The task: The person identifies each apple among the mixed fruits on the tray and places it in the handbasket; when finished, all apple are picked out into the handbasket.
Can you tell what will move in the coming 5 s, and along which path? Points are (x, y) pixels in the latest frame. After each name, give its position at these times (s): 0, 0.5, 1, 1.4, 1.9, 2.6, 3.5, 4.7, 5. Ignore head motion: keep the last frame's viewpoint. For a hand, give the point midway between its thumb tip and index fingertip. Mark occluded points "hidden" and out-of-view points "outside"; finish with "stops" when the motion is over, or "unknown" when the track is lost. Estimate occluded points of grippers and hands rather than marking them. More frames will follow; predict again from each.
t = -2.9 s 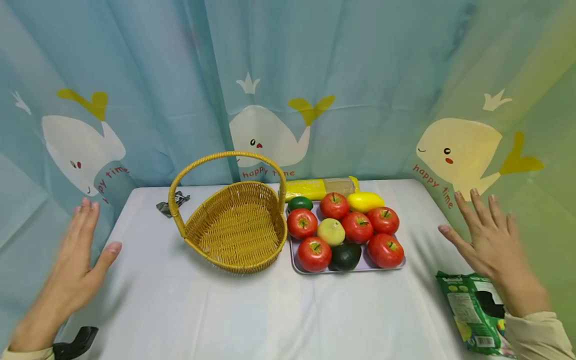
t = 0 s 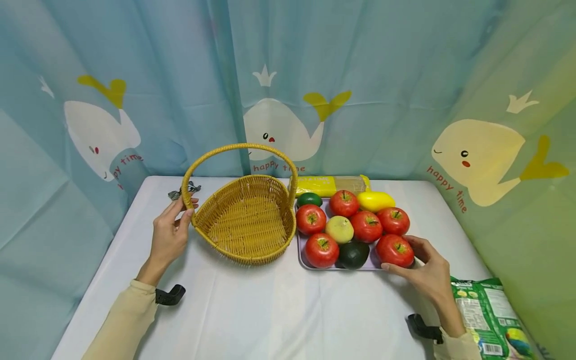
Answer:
red apple: (395, 251) (403, 252) (406, 246) (389, 235) (365, 222) (322, 214) (293, 214) (248, 206) (242, 202)
right hand: (407, 249) (415, 250) (418, 243) (402, 233) (377, 220) (333, 212) (303, 212) (255, 205) (250, 199)

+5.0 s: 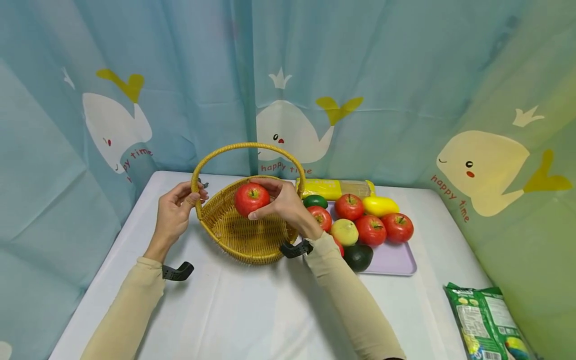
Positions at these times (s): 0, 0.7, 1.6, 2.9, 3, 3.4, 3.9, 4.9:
red apple: (252, 200) (243, 198) (241, 198) (239, 202) stops
right hand: (260, 198) (251, 198) (249, 198) (247, 203) (247, 204) (249, 204) (249, 204) (269, 208)

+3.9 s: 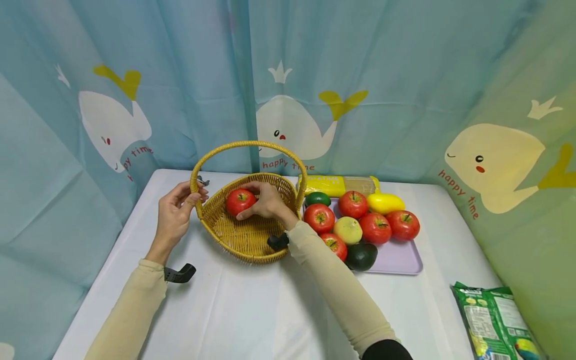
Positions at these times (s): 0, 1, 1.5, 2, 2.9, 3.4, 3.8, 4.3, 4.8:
right hand: (250, 203) (270, 207) (300, 236) (335, 244) (349, 254) (342, 251) (338, 252) stops

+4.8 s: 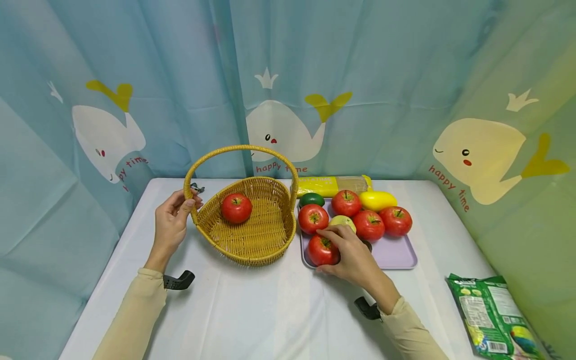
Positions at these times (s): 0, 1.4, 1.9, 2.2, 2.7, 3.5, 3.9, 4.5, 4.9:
red apple: (324, 250) (324, 247) (322, 248) (318, 246) (312, 240) (292, 224) (280, 220) (270, 213) (264, 210)
right hand: (328, 252) (332, 248) (330, 249) (326, 246) (321, 239) (302, 224) (290, 220) (277, 213) (272, 209)

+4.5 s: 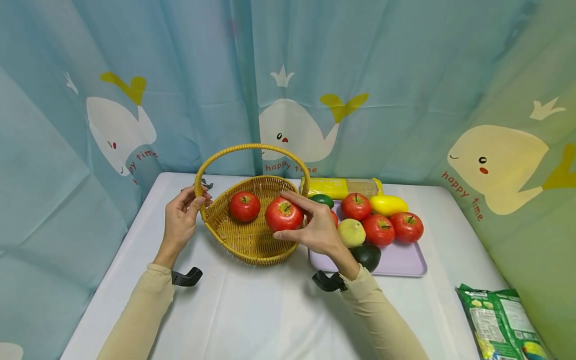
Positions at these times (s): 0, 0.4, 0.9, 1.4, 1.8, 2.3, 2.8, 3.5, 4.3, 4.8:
red apple: (284, 216) (279, 213) (276, 207) (272, 201) (270, 197) (270, 194) (270, 194) (271, 196) stops
right hand: (287, 214) (282, 210) (279, 203) (276, 198) (275, 193) (276, 191) (277, 192) (279, 193) (278, 196) (279, 197)

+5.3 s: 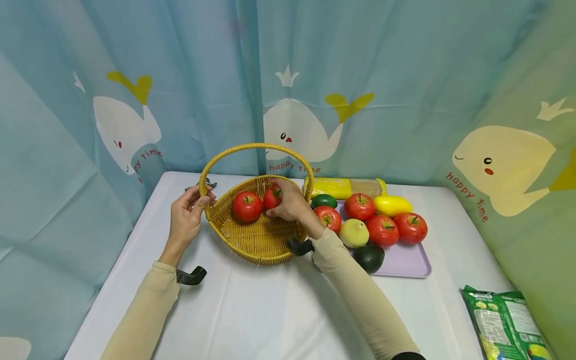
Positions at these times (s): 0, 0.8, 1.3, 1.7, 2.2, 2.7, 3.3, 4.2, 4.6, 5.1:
red apple: (328, 220) (328, 220) (328, 220) (326, 222) (326, 223) (325, 223) (327, 221) (331, 212) (331, 209) (326, 208)
right hand: (279, 197) (309, 213) (331, 213) (334, 219) (335, 222) (335, 223) (335, 222) (338, 209) (338, 204) (334, 203)

